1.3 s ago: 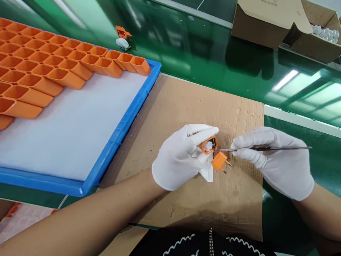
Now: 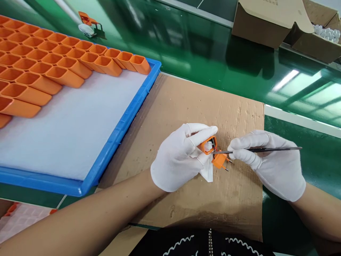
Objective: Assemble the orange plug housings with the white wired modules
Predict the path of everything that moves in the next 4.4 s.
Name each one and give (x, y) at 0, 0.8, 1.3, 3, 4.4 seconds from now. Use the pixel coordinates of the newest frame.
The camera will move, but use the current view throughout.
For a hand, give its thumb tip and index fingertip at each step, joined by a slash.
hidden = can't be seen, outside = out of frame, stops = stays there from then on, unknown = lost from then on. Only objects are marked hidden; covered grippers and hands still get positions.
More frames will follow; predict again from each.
orange plug housing with fitted module and pronged cap: (212, 149) (211, 149) (212, 150) (231, 170) (200, 134)
metal tweezers: (257, 150) (255, 151) (254, 155) (240, 140) (248, 125)
left hand: (204, 148)/(222, 133) (203, 147)/(220, 134) (207, 149)/(222, 133) (221, 159)/(229, 143) (205, 115)/(212, 128)
right hand: (227, 154)/(234, 148) (226, 152)/(231, 147) (228, 154)/(234, 148) (212, 154)/(209, 153) (242, 117)/(231, 120)

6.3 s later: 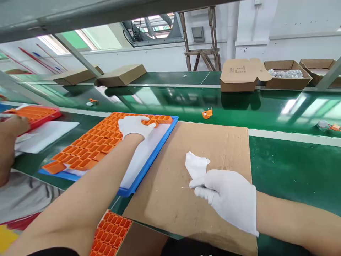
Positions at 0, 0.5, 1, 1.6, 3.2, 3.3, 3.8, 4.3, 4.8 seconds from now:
orange plug housing: hidden hidden (180, 165) (185, 155) (190, 164) (189, 165) (187, 162) (187, 162) (185, 159)
white wired module with orange pronged cap: (327, 127) (327, 127) (293, 121) (203, 144) (205, 161) (207, 161) (209, 158) (208, 161) (206, 158)
metal tweezers: hidden (277, 122) (300, 116) (225, 142) (220, 169) (219, 168) (220, 170) (217, 173) (216, 171)

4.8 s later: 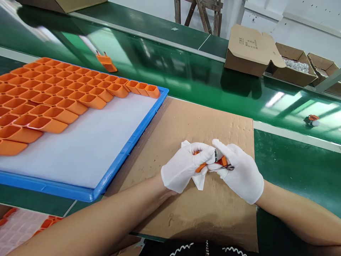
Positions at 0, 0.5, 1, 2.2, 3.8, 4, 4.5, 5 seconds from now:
orange plug housing: (200, 163) (200, 155) (201, 156) (203, 153) (204, 160) (204, 160) (205, 162) (202, 156)
white wired module with orange pronged cap: (218, 157) (220, 152) (225, 151) (220, 152) (216, 159) (216, 159) (219, 158) (221, 155)
metal tweezers: (222, 169) (235, 157) (242, 156) (236, 159) (224, 174) (223, 174) (228, 172) (231, 165)
left hand: (221, 147)/(207, 166) (220, 157)/(218, 155) (214, 162)/(219, 147) (215, 160)/(212, 145) (212, 160)/(220, 147) (213, 161)/(220, 148) (221, 166)/(226, 152) (216, 160)/(217, 143)
right hand: (213, 162)/(209, 146) (218, 160)/(215, 145) (224, 157)/(223, 154) (220, 158)/(215, 159) (228, 161)/(221, 157) (231, 161)/(221, 157) (229, 160)/(224, 164) (227, 161)/(221, 163)

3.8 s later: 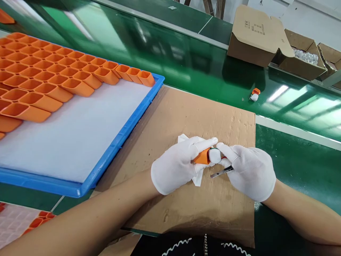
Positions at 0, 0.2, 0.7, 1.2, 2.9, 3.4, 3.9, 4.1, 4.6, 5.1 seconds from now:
orange plug housing: (202, 156) (202, 156) (203, 159) (200, 153) (202, 150) (203, 152) (199, 149) (196, 148) (200, 145) (206, 149)
white wired module with orange pronged cap: (215, 155) (215, 155) (218, 155) (220, 151) hidden (221, 156) (220, 150) (221, 149) (228, 150) (230, 147)
metal tweezers: (223, 171) (222, 171) (227, 169) (231, 162) hidden hidden (227, 166) (240, 162) hidden hidden
left hand: (211, 157)/(219, 143) (211, 158)/(220, 144) (220, 164)/(226, 149) (215, 157)/(217, 139) (222, 161)/(215, 164) (224, 162)/(219, 160) (221, 156)/(217, 151) (218, 154)/(214, 144) (207, 152)/(208, 137) (209, 156)/(214, 142)
right hand: (228, 157)/(220, 153) (231, 158)/(221, 153) (229, 157)/(224, 160) (226, 157)/(220, 160) unknown

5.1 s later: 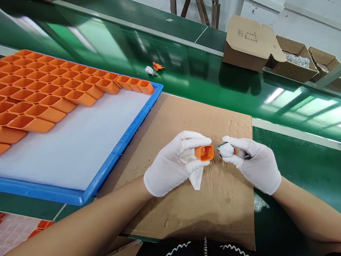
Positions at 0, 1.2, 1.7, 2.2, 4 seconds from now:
orange plug housing: (204, 152) (206, 160) (211, 161) (209, 157) hidden
white wired module with orange pronged cap: (226, 150) (218, 160) (219, 162) (218, 159) (212, 155)
metal tweezers: hidden (227, 180) (218, 184) (245, 150) (239, 167)
left hand: (207, 160)/(211, 145) (210, 163)/(218, 156) (214, 167)/(217, 154) (216, 165)/(218, 149) unknown
right hand: (224, 156)/(220, 140) (227, 152)/(227, 160) (230, 170)/(219, 155) (223, 153)/(216, 142) (220, 156)/(215, 150)

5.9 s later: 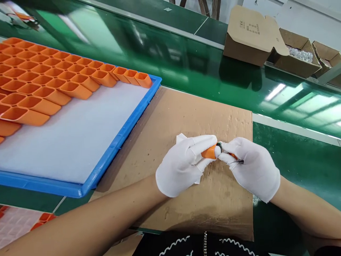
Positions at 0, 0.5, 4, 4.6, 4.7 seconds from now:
orange plug housing: (209, 152) (207, 152) (236, 184) (222, 170) (215, 152)
white wired module with orange pronged cap: (220, 151) (214, 153) (228, 135) (233, 123) (234, 125)
metal tweezers: (237, 161) (230, 182) (246, 143) (253, 128) (253, 130)
right hand: (220, 152)/(219, 158) (226, 156)/(212, 147) (232, 138)/(225, 132) (235, 130)/(231, 121) (234, 131)/(231, 122)

